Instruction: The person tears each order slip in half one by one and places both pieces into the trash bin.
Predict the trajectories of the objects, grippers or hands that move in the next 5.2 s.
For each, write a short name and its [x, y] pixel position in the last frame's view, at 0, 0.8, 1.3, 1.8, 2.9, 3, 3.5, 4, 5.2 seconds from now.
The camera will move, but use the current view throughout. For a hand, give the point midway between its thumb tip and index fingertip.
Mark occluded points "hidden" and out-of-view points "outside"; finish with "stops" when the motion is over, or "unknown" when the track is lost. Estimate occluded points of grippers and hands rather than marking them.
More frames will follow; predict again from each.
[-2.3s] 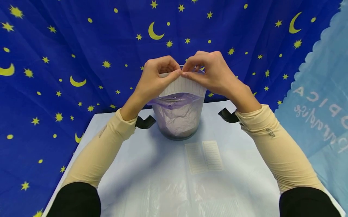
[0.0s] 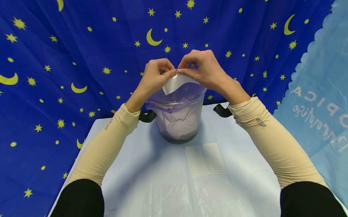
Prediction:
white lined order slip: [179, 81] [187, 76] [190, 78] hidden hidden hidden hidden hidden hidden
left hand: [174, 72] [167, 73] [162, 72] [159, 74] [150, 87] [148, 88] [135, 93] [135, 102] [144, 122]
right hand: [178, 71] [179, 65] [182, 64] [192, 63] [209, 83] [211, 83] [217, 90] [216, 98] [214, 119]

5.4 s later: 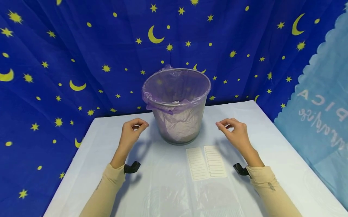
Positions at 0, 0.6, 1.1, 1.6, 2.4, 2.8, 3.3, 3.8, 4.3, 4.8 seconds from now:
left hand: [146, 124] [152, 128] [167, 139] [177, 148] [186, 153] [187, 157] stops
right hand: [216, 124] [218, 131] [207, 139] [202, 146] [201, 149] [200, 149] [199, 150] [199, 151] [197, 155] [198, 149]

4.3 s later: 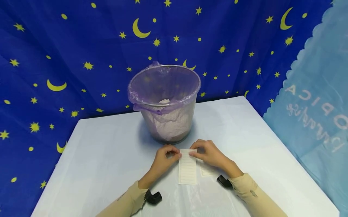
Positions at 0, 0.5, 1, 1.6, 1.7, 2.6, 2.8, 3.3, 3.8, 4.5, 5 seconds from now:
white lined order slip: [188, 166] [187, 161] [185, 160] [181, 159] [180, 159] [179, 161] [177, 160] [177, 158] [177, 149] [174, 142] [172, 137]
left hand: [179, 155] [180, 156] [179, 155] [178, 153] [178, 152] [176, 152] [176, 152] [175, 149] [175, 143] [173, 135] [171, 128]
right hand: [188, 155] [190, 149] [189, 150] [188, 151] [188, 152] [178, 155] [177, 154] [176, 152] [175, 144] [174, 136] [173, 130]

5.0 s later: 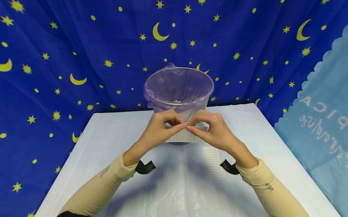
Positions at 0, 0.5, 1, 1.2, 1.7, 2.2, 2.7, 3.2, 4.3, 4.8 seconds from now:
white lined order slip: [185, 134] [186, 129] [186, 116] [186, 117] [184, 106] [183, 99] [182, 90] [182, 84] [183, 73] [182, 70]
left hand: [184, 127] [184, 120] [185, 106] [185, 107] [182, 95] [181, 87] [179, 77] [179, 70] [181, 58] [180, 55]
right hand: [186, 128] [187, 121] [189, 108] [189, 108] [186, 98] [185, 89] [183, 80] [183, 73] [183, 60] [183, 56]

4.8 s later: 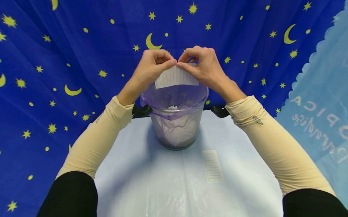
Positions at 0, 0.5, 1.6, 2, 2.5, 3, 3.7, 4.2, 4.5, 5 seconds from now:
white lined order slip: [177, 76] [179, 78] [191, 70] [177, 102] hidden hidden hidden hidden hidden hidden
left hand: [174, 62] [176, 66] [173, 70] [166, 66] [157, 70] [137, 76] [130, 88] [130, 98] [132, 103] [135, 109]
right hand: [177, 63] [180, 65] [178, 53] [176, 56] [192, 68] [215, 74] [225, 89] [224, 97] [222, 102] [221, 109]

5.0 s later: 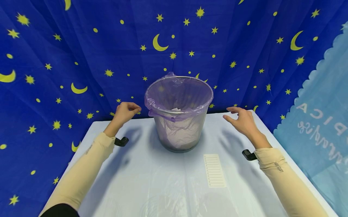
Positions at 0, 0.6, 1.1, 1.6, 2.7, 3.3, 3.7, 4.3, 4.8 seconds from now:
left hand: [139, 109] [141, 116] [144, 122] [146, 129] [146, 137] [153, 141] [158, 146] [175, 158] [183, 165]
right hand: [225, 113] [224, 122] [223, 128] [220, 135] [219, 141] [214, 145] [209, 148] [205, 151] [204, 154]

